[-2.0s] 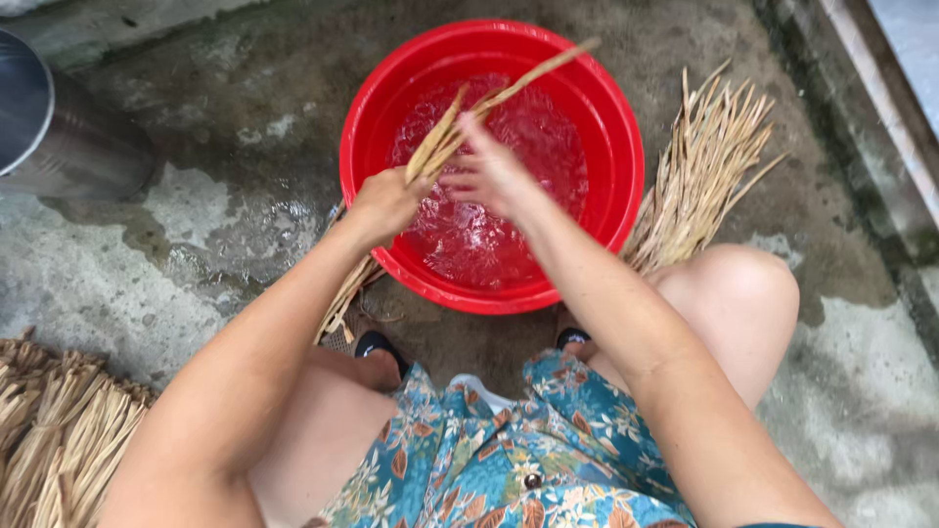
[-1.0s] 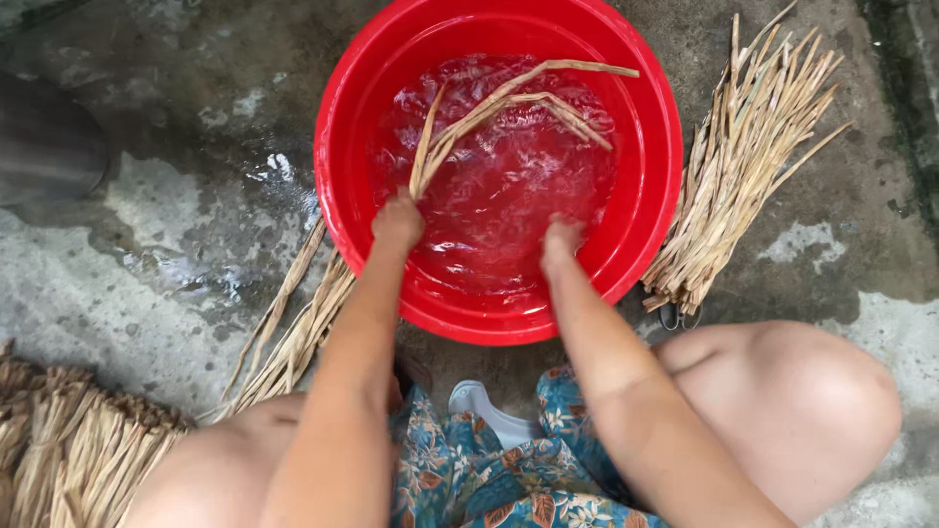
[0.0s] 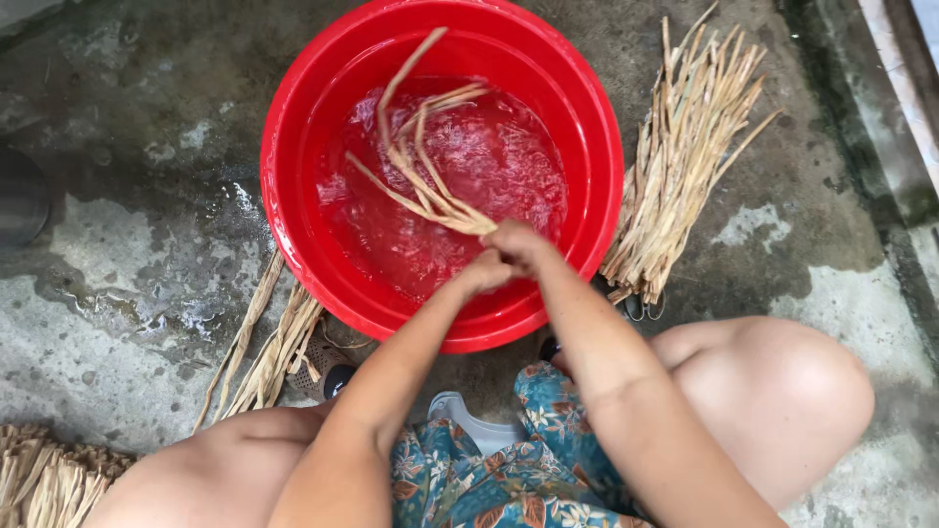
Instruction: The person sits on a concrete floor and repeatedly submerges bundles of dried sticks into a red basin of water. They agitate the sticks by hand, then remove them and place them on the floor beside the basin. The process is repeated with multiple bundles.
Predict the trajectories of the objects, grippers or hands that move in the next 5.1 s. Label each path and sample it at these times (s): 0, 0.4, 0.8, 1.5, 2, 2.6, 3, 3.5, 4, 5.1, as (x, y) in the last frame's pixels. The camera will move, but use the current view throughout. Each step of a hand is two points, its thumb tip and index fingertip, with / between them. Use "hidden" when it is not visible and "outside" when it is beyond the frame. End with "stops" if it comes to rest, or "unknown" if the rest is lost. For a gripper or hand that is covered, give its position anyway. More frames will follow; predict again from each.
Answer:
small bundle of dried sticks: (433, 191) (513, 59) (862, 178) hidden hidden hidden hidden hidden hidden hidden
small bundle of dried sticks: (268, 337) (268, 337) (268, 337) (268, 337) (268, 337) (256, 319) (130, 321) (134, 413) (344, 158) (415, 166)
left hand: (530, 266)/(523, 246) (483, 208)/(484, 193) (430, 220)/(434, 209) (164, 223)/(146, 215) (296, 283)/(236, 269) (293, 304)/(263, 293) (182, 253)/(172, 244) (300, 230)/(307, 182) (349, 142)/(365, 112) (468, 236)/(457, 240)
right hand: (485, 229)/(481, 240) (671, 67)/(670, 80) (893, 116)/(876, 122) (713, 132)/(717, 112) (674, 162)/(679, 116) (627, 169)/(610, 125) (578, 200)/(555, 148) (462, 161)/(448, 49) (612, 113)/(621, 116) (452, 215)/(449, 217)

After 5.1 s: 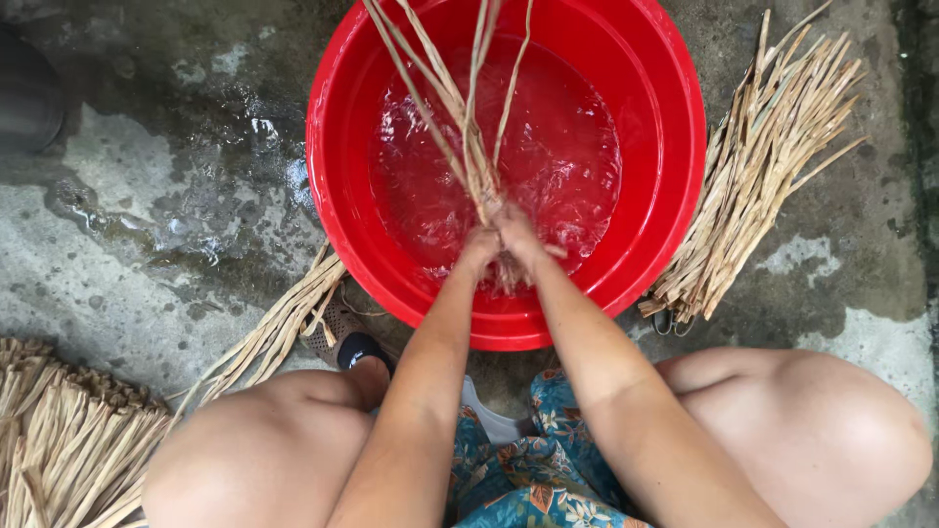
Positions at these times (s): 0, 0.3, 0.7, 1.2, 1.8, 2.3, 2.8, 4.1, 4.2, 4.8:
small bundle of dried sticks: (472, 147) (490, 119) (498, 149) (490, 126) (451, 103) (460, 146) (551, 205) (504, 243) (495, 319) (557, 282)
left hand: (509, 226)/(494, 227) (488, 195)/(486, 190) (515, 237)/(510, 239) (493, 182)/(481, 179) (446, 190)/(431, 178) (473, 248)/(464, 231) (536, 290)/(528, 277) (420, 325)/(443, 281) (408, 277)/(429, 228) (516, 353)/(491, 336)
right hand: (498, 203)/(492, 203) (506, 195)/(499, 193) (500, 243)/(494, 243) (522, 201)/(529, 188) (489, 208)/(482, 197) (514, 195)/(520, 202) (554, 192)/(542, 188) (628, 177)/(589, 177) (615, 174)/(561, 176) (582, 171)/(550, 175)

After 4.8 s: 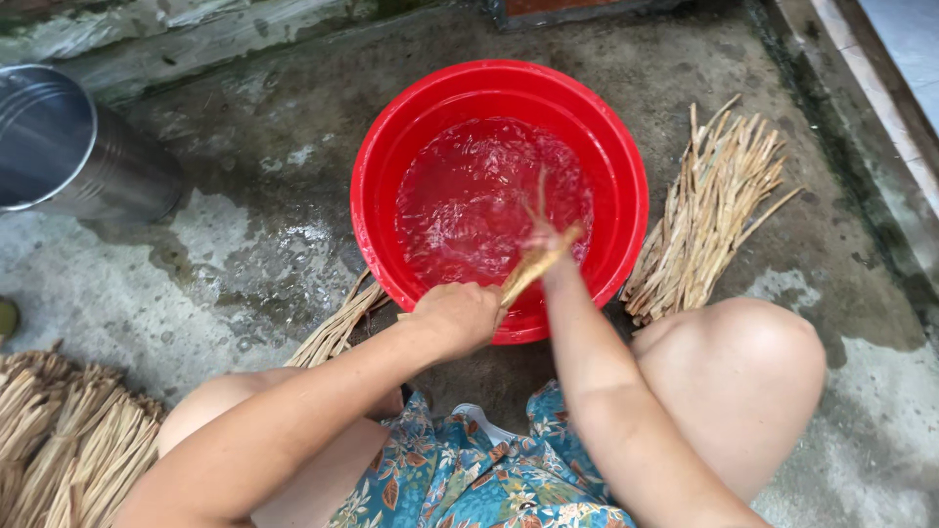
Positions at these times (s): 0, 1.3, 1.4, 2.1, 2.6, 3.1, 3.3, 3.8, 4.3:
small bundle of dried sticks: (531, 267) (461, 188) (475, 186) (452, 217) (492, 239) (471, 201) (468, 216) (453, 178) (444, 218)
left hand: (498, 310)/(481, 307) (407, 220)/(414, 208) (430, 227)/(423, 222) (402, 247)/(399, 247) (483, 306)/(464, 303) (424, 259)/(415, 253) (461, 271)/(445, 275) (464, 236)/(459, 224) (475, 274)/(477, 274)
right hand: (560, 224)/(536, 229) (559, 208)/(528, 227) (500, 204)/(478, 222) (579, 234)/(549, 237) (486, 230)/(478, 231) (520, 209)/(485, 223) (446, 216)/(440, 218) (533, 240)/(532, 242) (479, 272)/(474, 275)

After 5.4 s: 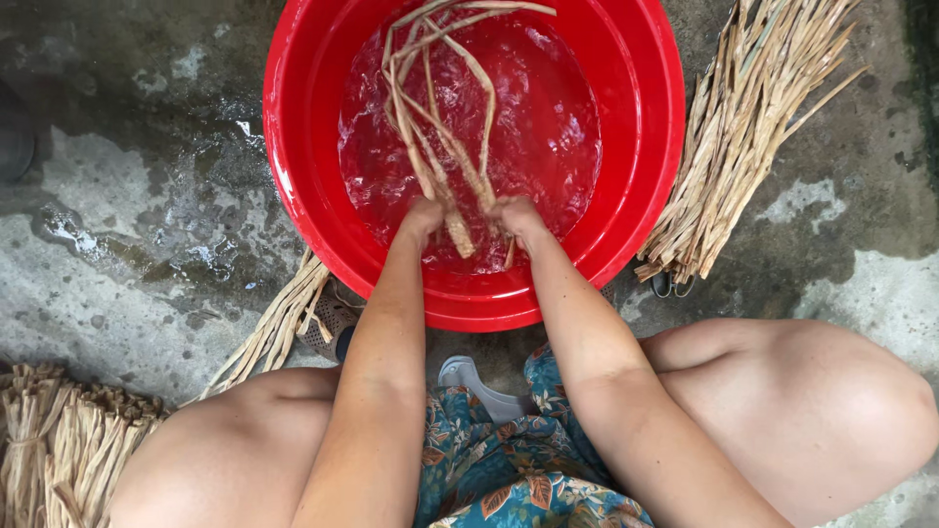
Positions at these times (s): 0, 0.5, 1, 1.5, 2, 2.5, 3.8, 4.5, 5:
small bundle of dried sticks: (436, 132) (428, 113) (390, 91) (384, 102) (423, 89) (411, 105) (524, 233) (463, 181) (445, 193)
left hand: (457, 196)/(458, 210) (469, 201)/(473, 210) (446, 166)/(453, 172) (441, 171)/(448, 171) (471, 145)/(492, 150) (446, 155)/(474, 167) (484, 335)/(465, 320) (452, 293)/(439, 287) (342, 310)/(335, 286)
right hand: (484, 211)/(481, 210) (481, 202)/(480, 206) (482, 190)/(476, 191) (515, 172)/(508, 172) (486, 158)/(489, 146) (454, 173)/(463, 156) (566, 147)/(547, 143) (444, 159)/(436, 157) (607, 141)/(571, 150)

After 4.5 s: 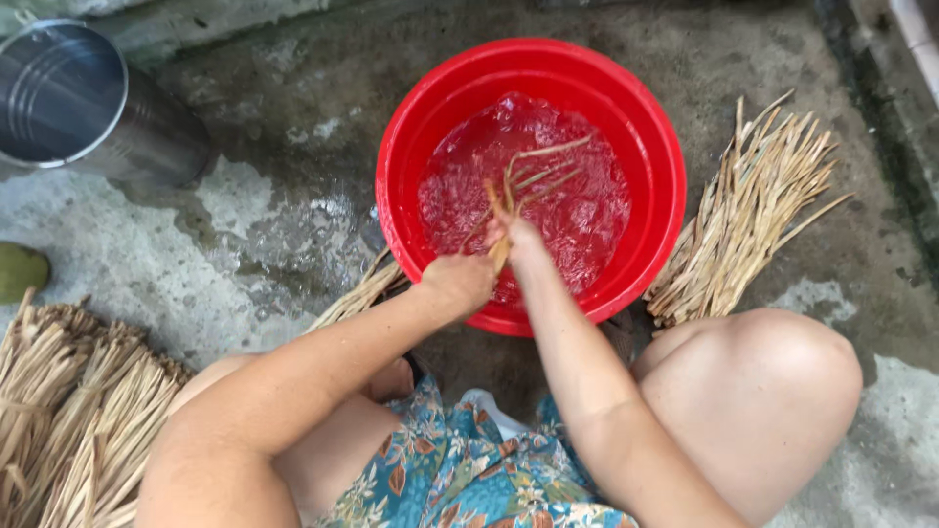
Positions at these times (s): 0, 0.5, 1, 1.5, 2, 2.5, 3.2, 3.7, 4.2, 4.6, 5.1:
small bundle of dried sticks: (506, 213) (492, 218) (473, 201) (491, 239) (448, 200) (515, 265) (511, 248) (444, 131) (483, 162) (477, 143) (480, 175)
left hand: (486, 273)/(476, 273) (414, 239)/(410, 230) (462, 256)/(459, 248) (405, 281)/(408, 269) (448, 268)/(443, 259) (434, 292)/(432, 284) (464, 308)/(463, 298) (402, 197)/(408, 183) (462, 264)/(466, 239) (441, 217)/(434, 209) (478, 281)/(478, 269)
right hand: (493, 209)/(487, 209) (620, 218)/(591, 228) (464, 211)/(458, 215) (585, 209)/(569, 221) (447, 226)/(443, 223) (599, 221)/(574, 223) (521, 212)/(514, 212) (589, 229)/(586, 236) (472, 236)/(470, 231) (563, 244)/(567, 244) (543, 240)/(541, 248)

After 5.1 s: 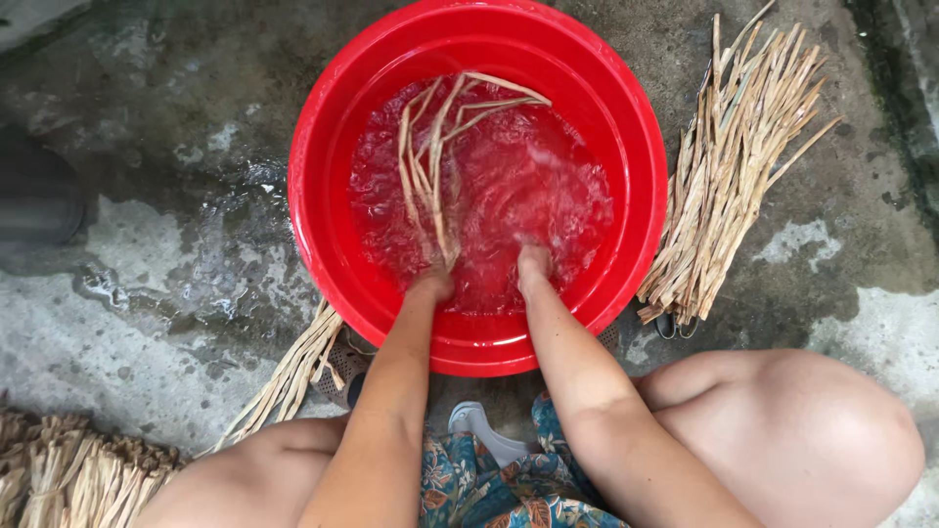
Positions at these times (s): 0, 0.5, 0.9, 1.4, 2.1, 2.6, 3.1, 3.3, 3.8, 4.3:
small bundle of dried sticks: (430, 158) (474, 223) (462, 242) (441, 223) (399, 212) (511, 299) (402, 238) (453, 273) (452, 182) (471, 170)
left hand: (452, 285)/(449, 267) (474, 337)/(483, 302) (392, 350)/(379, 325) (431, 319)/(418, 304) (380, 282)/(365, 275) (475, 428)/(452, 405) (412, 321)/(389, 313) (450, 368)/(428, 359) (397, 232)/(391, 216) (407, 222)/(399, 222)
right hand: (517, 225)/(515, 229) (492, 224)/(488, 226) (585, 186)/(539, 185) (446, 196)/(443, 197) (456, 208)/(415, 213) (549, 202)/(539, 197) (400, 260)/(398, 235) (446, 236)/(437, 236) (550, 223)/(540, 225) (550, 202)/(559, 195)

